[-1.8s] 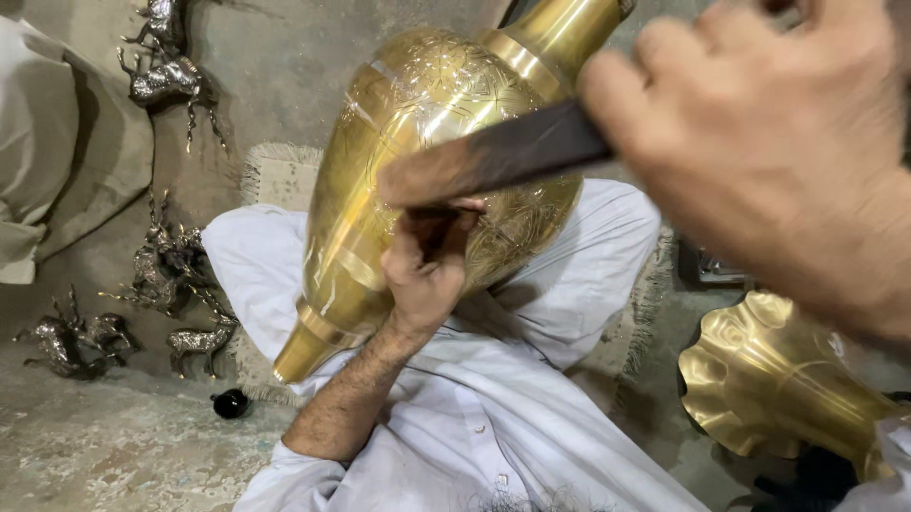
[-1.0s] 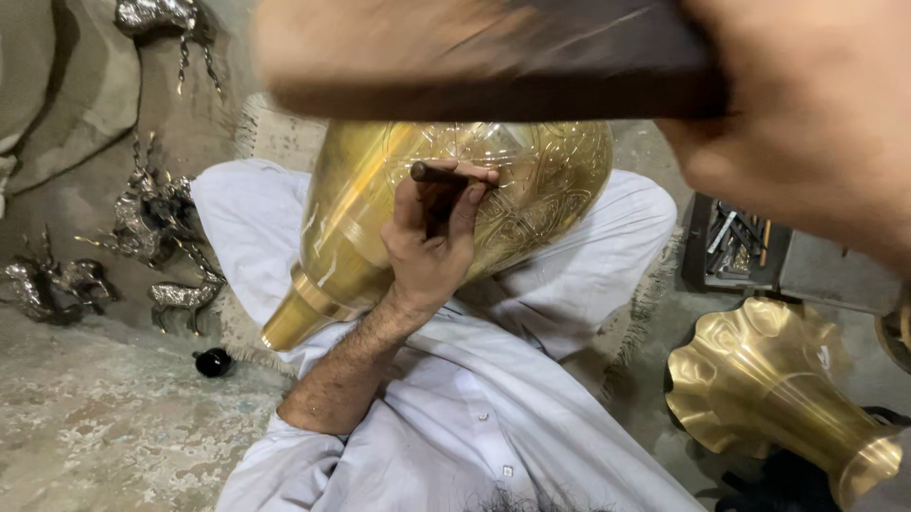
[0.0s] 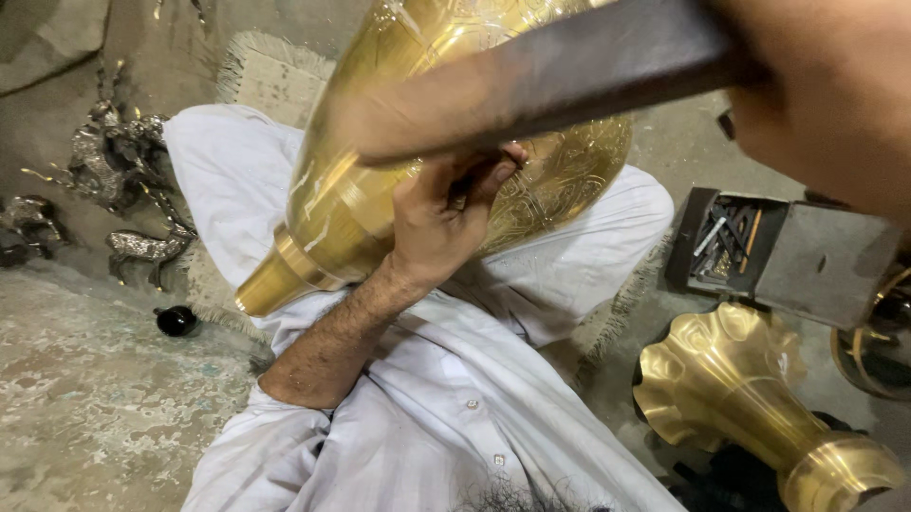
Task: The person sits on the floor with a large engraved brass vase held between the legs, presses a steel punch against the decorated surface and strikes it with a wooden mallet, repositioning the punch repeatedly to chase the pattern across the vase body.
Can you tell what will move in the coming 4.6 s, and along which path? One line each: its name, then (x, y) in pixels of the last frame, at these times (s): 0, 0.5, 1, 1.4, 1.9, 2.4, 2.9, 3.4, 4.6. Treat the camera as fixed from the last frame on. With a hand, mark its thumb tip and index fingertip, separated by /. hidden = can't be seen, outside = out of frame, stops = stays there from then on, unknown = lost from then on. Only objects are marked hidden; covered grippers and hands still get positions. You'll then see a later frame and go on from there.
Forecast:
wooden mallet stick: (569, 78) (521, 69) (556, 159) (660, 81) (624, 111) (702, 93) (654, 137) (713, 140) (602, 221)
steel punch: (486, 145) (478, 150) (485, 160) (491, 168) (520, 146) (550, 123) (594, 116) (600, 140) (635, 214)
left hand: (499, 172)/(494, 143) (501, 175)/(489, 148) (489, 204)/(469, 177) (517, 175)/(499, 147) (506, 185)/(508, 153) (534, 154)/(547, 131) (577, 159)/(604, 88) (587, 166)/(628, 119) (594, 197)/(631, 222)
right hand: (698, 68)/(677, 10) (687, 64)/(663, 18) (705, 105)/(689, 37) (788, 84)/(759, 45) (768, 141)/(748, 86) (757, 148)/(786, 96) (673, 183)/(698, 147) (741, 163)/(768, 109) (569, 246)/(600, 235)

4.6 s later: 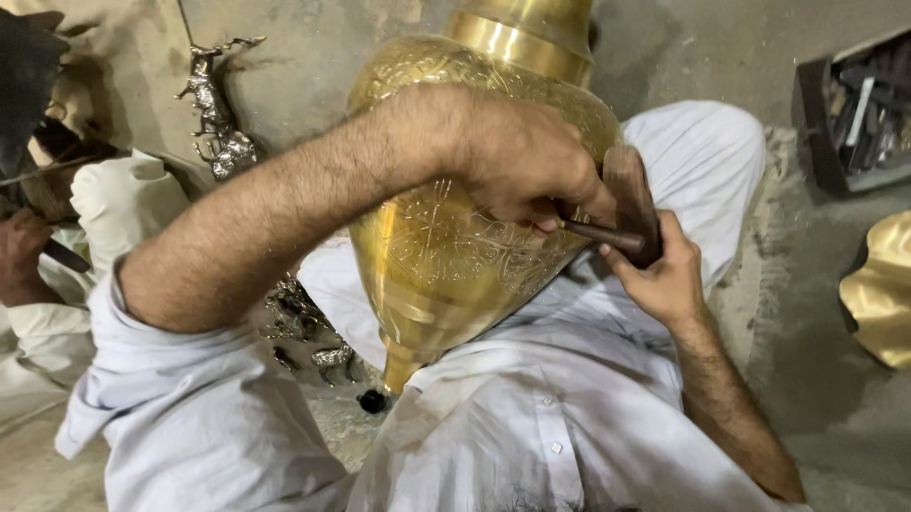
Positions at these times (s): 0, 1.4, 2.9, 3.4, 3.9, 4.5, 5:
wooden mallet stick: (632, 206) (803, 244) (654, 64) (703, 14) (595, 36) (379, 190) (508, 180)
steel punch: (598, 233) (589, 216) (508, 162) (502, 149) (452, 166) (447, 218) (509, 210)
left hand: (543, 241)/(602, 239) (545, 235)/(596, 214) (504, 194)/(508, 139) (492, 193)/(488, 144) (466, 203)/(436, 162) (472, 222)/(445, 218) (443, 228)/(391, 197)
right hand: (608, 247)/(637, 221) (672, 227)/(703, 213) (687, 90)/(701, 55) (655, 90)/(681, 57) (648, 54)/(656, 25) (517, 147)/(463, 115) (630, 143)/(589, 106)

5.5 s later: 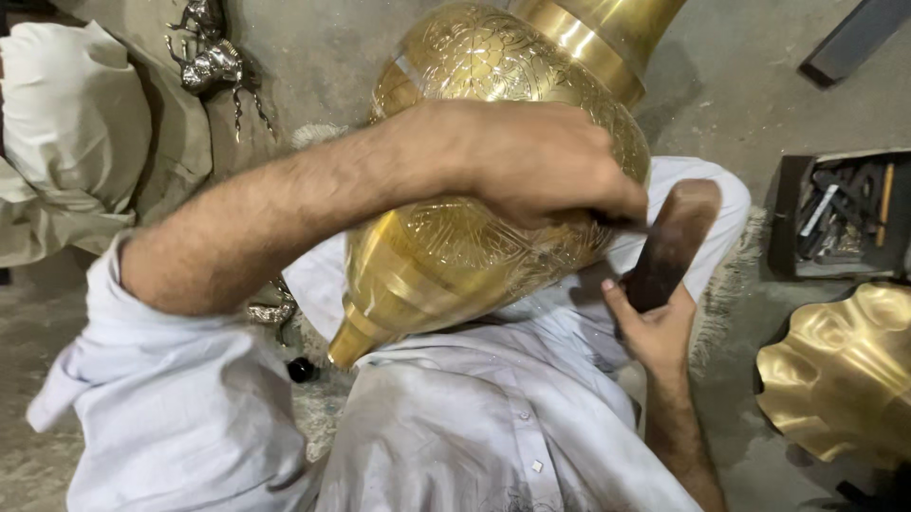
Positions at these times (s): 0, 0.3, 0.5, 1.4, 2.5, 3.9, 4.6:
wooden mallet stick: (672, 247) (661, 248) (676, 321) (764, 293) (745, 221) (838, 116) (658, 252)
steel punch: (626, 223) (614, 264) (606, 271) (618, 244) (622, 202) (595, 149) (632, 202)
left hand: (582, 225)/(615, 221) (567, 247)/(609, 269) (553, 251)/(602, 269) (570, 244)/(605, 241) (564, 222)/(595, 201) (569, 195)/(592, 138) (584, 224)/(620, 198)
right hand: (608, 281)/(631, 264) (615, 279)/(643, 262) (635, 274)/(674, 283) (653, 267)/(695, 264) (671, 254)/(704, 239) (774, 190)/(807, 181) (604, 277)/(628, 263)

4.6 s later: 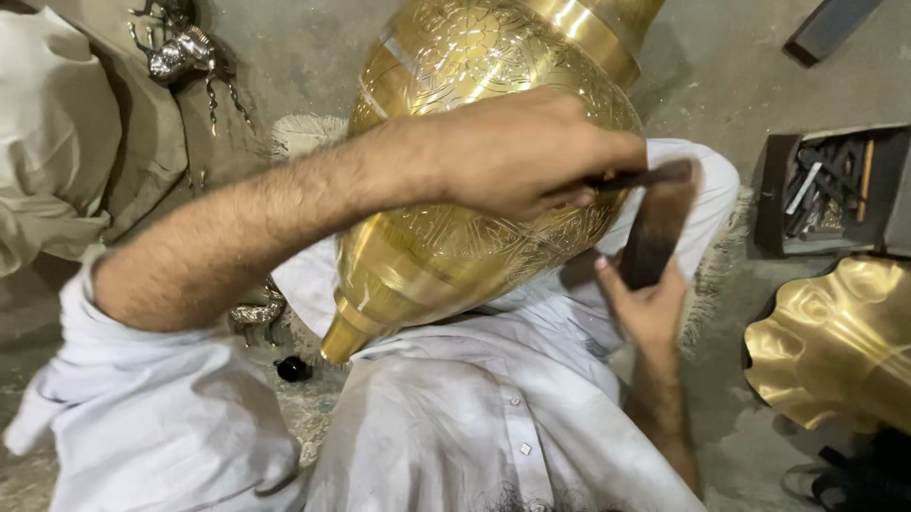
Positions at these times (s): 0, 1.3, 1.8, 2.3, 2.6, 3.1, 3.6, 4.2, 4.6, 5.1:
wooden mallet stick: (656, 230) (808, 229) (733, 230) (790, 205) (876, 159) (718, 148) (738, 242) (681, 195) (877, 178) outside
steel punch: (638, 178) (629, 186) (639, 216) (630, 191) (604, 164) (614, 172) (643, 224) (619, 192) (609, 188) (540, 180)
left hand: (588, 203)/(624, 174) (588, 217)/(630, 178) (588, 231)/(638, 207) (589, 216)/(618, 181) (564, 200)/(591, 157) (586, 205)/(619, 165) (591, 232)/(636, 214) (571, 223)/(616, 179) (572, 219)/(606, 185) (533, 213)/(536, 164)
right hand: (602, 258)/(626, 243) (720, 235)/(765, 223) (681, 237)/(717, 232) (722, 224)/(756, 212) (768, 190)/(810, 176) (712, 206)/(744, 180) (672, 243)/(713, 231) (673, 232)/(704, 216) (746, 200)/(784, 191) (836, 137)/(885, 112)

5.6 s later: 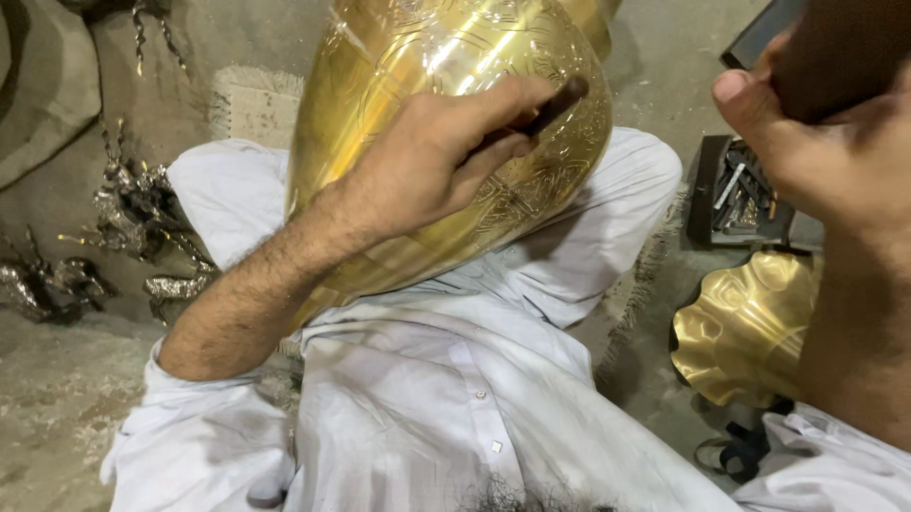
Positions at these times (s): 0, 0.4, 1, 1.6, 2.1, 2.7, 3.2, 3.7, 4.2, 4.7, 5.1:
wooden mallet stick: (847, 54) (604, 42) (564, 68) (622, 179) (755, 189) (586, 155) (525, 151) (662, 134) (787, 233) (672, 262) (747, 210)
steel punch: (552, 110) (493, 125) (477, 149) (602, 152) (590, 161) hidden hidden hidden (599, 180) (637, 172) (615, 173)
left hand: (531, 147)/(555, 87) (491, 150)/(492, 114) (467, 151)/(447, 129) (560, 178)/(604, 136) (550, 182)/(591, 148) (480, 184)/(473, 158) (471, 192)/(452, 171) (491, 179)/(491, 149) (546, 183)/(600, 166) (593, 192)/(655, 159) (562, 186)/(611, 157)
right hand: (725, 109)/(770, 90) (704, 90)/(707, 35) (699, 114)/(706, 40) (605, 209)/(633, 184) (686, 191)/(726, 169) (722, 171)/(711, 89) (653, 119)/(655, 77) (734, 146)/(725, 100) (676, 201)/(719, 191) (599, 222)/(631, 217) (641, 213)/(666, 203)

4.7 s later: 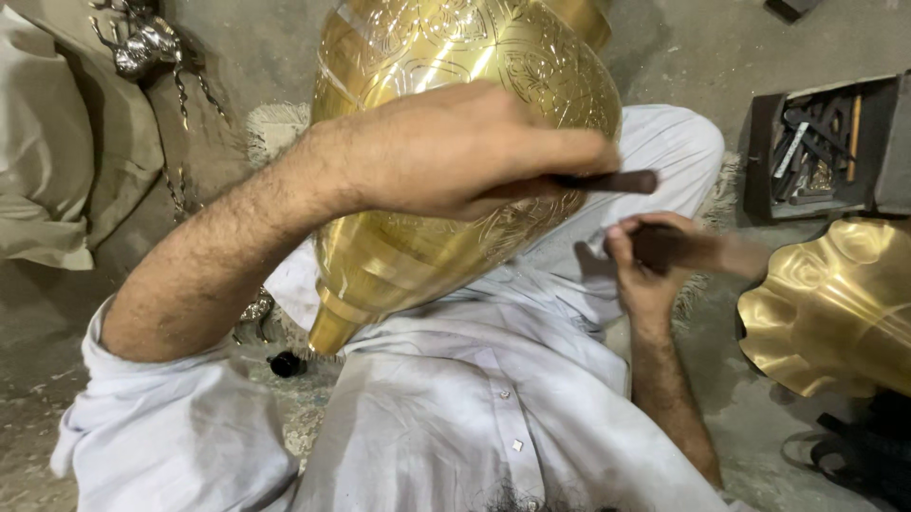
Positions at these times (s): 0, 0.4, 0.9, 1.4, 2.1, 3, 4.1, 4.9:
wooden mallet stick: (695, 252) (776, 188) (647, 166) (645, 131) (629, 159) (845, 44) (523, 120) (738, 131)
steel punch: (605, 182) (593, 179) (515, 132) (547, 116) (591, 93) (587, 90) hidden (612, 129)
left hand: (564, 206)/(622, 167) (542, 199)/(587, 164) (514, 180)/(524, 112) (495, 188)/(498, 155) (548, 142)/(581, 87) (552, 138)/(575, 77) (477, 187)/(469, 152) (571, 169)/(602, 126)
right hand: (611, 217)/(646, 208) (656, 203)/(683, 188) (655, 212)/(689, 178) (748, 140)/(767, 75) (608, 212)/(638, 185) (735, 121)/(776, 91) (727, 47)/outside (698, 162)/(739, 142)

